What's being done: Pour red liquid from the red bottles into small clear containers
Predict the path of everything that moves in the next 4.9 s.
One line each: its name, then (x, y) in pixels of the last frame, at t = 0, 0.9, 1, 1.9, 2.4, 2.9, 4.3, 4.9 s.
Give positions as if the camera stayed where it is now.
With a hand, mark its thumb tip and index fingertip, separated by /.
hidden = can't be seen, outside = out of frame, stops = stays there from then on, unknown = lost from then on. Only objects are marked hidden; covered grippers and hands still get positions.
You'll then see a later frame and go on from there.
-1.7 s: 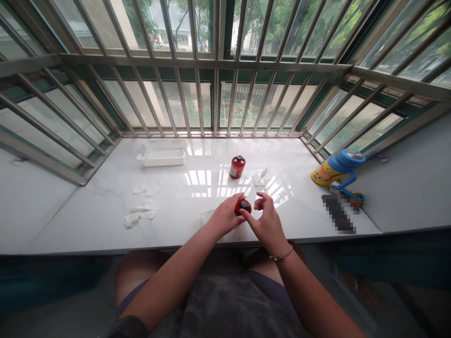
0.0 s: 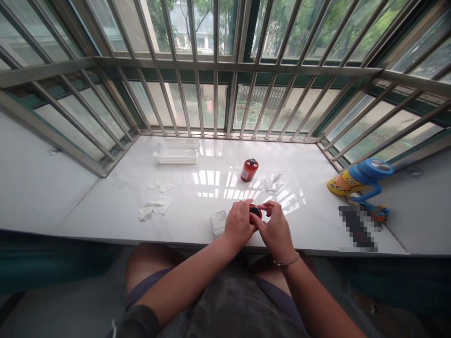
red bottle: (254, 215) (251, 191) stops
white pump top with tube: (158, 204) (158, 204) (158, 204) (185, 196) (219, 214) (221, 218) (220, 218) (225, 218)
left hand: (255, 217)/(253, 201) (173, 213)/(175, 213) (160, 211)/(161, 212) (186, 197)/(178, 191) (219, 218)/(216, 210) (220, 222)/(217, 211) (222, 228)/(216, 210) (228, 227)/(220, 213)
right hand: (253, 213)/(264, 205) (256, 185)/(258, 179) (256, 182)/(258, 176) (266, 229)/(265, 223) (256, 234)/(254, 228) (242, 232)/(239, 226) (223, 226)/(229, 206) (224, 221)/(235, 213)

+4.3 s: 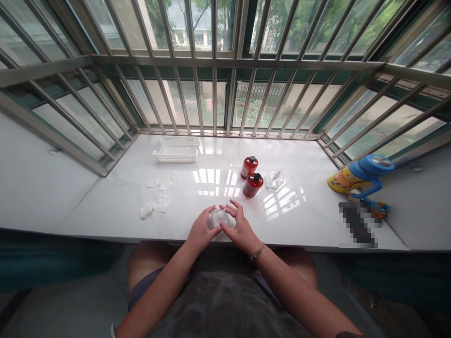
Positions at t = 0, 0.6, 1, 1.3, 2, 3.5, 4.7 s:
red bottle: (249, 167) (249, 167) (249, 167) (249, 167) (244, 170) (212, 195) (212, 195)
small clear square container: (221, 221) (224, 220) (256, 217) (278, 202) hidden (280, 200) hidden
small clear square container: (273, 180) (273, 180) (273, 180) (273, 180) (273, 180) (277, 176) (248, 189)
white pump top with tube: (220, 216) (225, 216) (257, 213) (280, 197) hidden (283, 196) hidden
white pump top with tube: (276, 176) (276, 176) (276, 176) (276, 176) hidden hidden (249, 184)
left hand: (221, 225)/(215, 208) (228, 225)/(220, 211) (239, 234)/(236, 213) (220, 245)/(220, 250) (214, 255)/(207, 268) (207, 241)/(209, 238) (205, 242)/(207, 240)
right hand: (223, 224)/(229, 203) (224, 219)/(235, 211) (257, 214)/(268, 207) (278, 199)/(290, 194) (241, 161)/(247, 158) (279, 168)/(279, 169) (253, 185)/(252, 183)

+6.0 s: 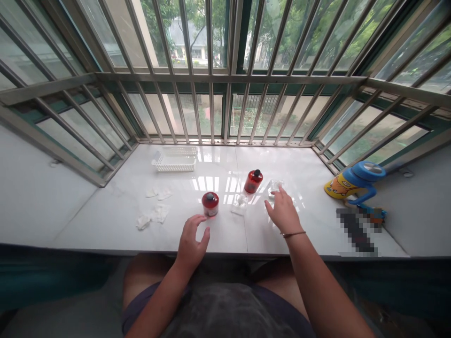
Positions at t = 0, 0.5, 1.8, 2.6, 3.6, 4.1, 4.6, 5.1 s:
red bottle: (211, 204) (214, 204) (215, 214) stops
small clear square container: (240, 206) (240, 204) (241, 220) (242, 220) (242, 221) (241, 220) (240, 229) (243, 245)
black bottle cap: (211, 196) (212, 197) (212, 210) (212, 209) (206, 204) (197, 209) (187, 214) (187, 214)
white pump top with tube: (241, 200) (242, 199) (243, 217) (244, 216) (243, 217) (243, 216) (241, 225) (241, 242)
left hand: (207, 229)/(207, 220) (215, 199)/(217, 191) (218, 210)/(215, 209) (220, 210)/(211, 207) (212, 205)/(209, 200) (174, 216)/(182, 208) (221, 241)/(221, 241) (239, 246)/(246, 236)
right hand: (266, 202)/(269, 194) (234, 207)/(240, 191) (236, 222)/(241, 209) (236, 222)/(241, 209) (236, 222)/(241, 209) (236, 222)/(241, 209) (234, 236)/(238, 216) (236, 250)/(242, 226)

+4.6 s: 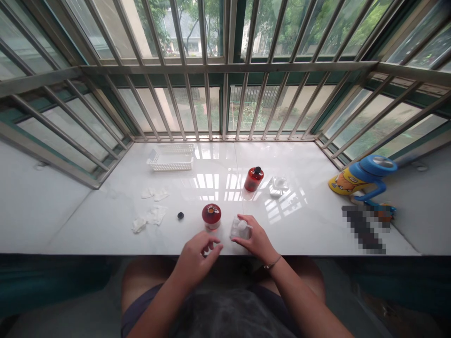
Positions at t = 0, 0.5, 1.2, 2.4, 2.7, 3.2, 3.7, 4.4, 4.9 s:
small clear square container: (240, 230) (244, 247) (235, 246) (238, 246) (237, 246) (238, 247) (237, 246) (237, 246) (236, 241)
white pump top with tube: (242, 225) (241, 243) (237, 243) (230, 242) (228, 244) (229, 245) (159, 214) (168, 214) (159, 215)
left hand: (219, 245)/(219, 244) (240, 248)/(247, 238) (240, 257)/(236, 236) (238, 246)/(237, 236) (238, 248)/(233, 238) (237, 252)/(233, 241) (158, 219)/(157, 212) (176, 215)/(173, 208) (224, 220)/(220, 205)
right hand: (234, 238)/(238, 216) (237, 252)/(242, 227) (232, 255)/(239, 230) (233, 255)/(238, 232) (232, 255)/(237, 232) (233, 256)/(237, 232) (230, 257)/(236, 233) (230, 257)/(236, 233) (228, 250)/(235, 227)

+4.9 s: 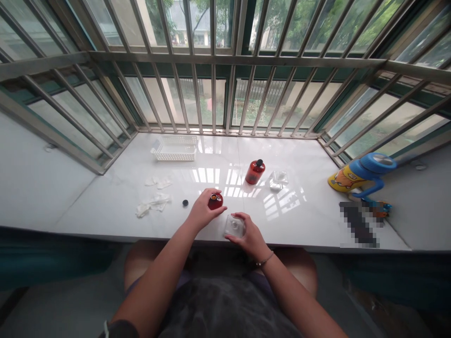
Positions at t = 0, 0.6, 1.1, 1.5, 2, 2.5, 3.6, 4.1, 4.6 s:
red bottle: (215, 202) (215, 202) (216, 201) (216, 201) (215, 200) (209, 215) (249, 253) (269, 238) (239, 225)
small clear square container: (235, 227) (241, 204) stops
left hand: (225, 207)/(221, 193) (224, 204)/(219, 193) (223, 203)/(218, 192) (224, 202)/(218, 191) (224, 201)/(217, 190) (217, 213)/(210, 200) (253, 262)/(252, 228) (242, 211)/(240, 199) (248, 248)/(233, 207)
right hand: (227, 236)/(234, 215) (234, 210)/(241, 191) (236, 214)/(245, 188) (256, 259)/(252, 254) (245, 260)/(248, 256) (243, 256)/(243, 249) (239, 275)/(242, 240) (261, 250)/(266, 222) (258, 241)/(244, 211)

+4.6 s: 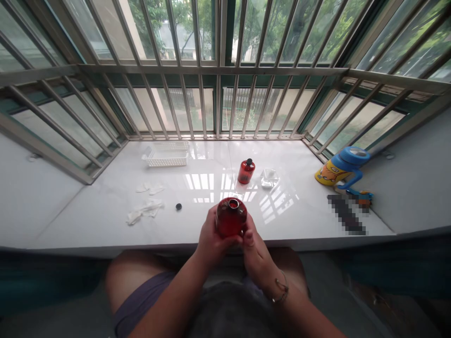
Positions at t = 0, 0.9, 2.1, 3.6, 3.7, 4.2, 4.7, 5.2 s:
red bottle: (231, 220) (138, 184) (253, 233) (248, 232) (248, 232) (250, 232) stops
small clear square container: (233, 203) (233, 203) (233, 203) (216, 236) (216, 236) (218, 239) (220, 242) (221, 245)
left hand: (241, 240)/(225, 204) (109, 202)/(158, 166) (239, 227)/(227, 193) (225, 246)/(217, 219) (224, 247)/(217, 219) (227, 252)/(218, 222) (229, 257)/(220, 225) (230, 261)/(223, 226)
right hand: (248, 230)/(236, 205) (208, 285)/(207, 286) (240, 244)/(252, 220) (255, 239)/(249, 217) (255, 239)/(248, 217) (261, 238)/(247, 216) stops

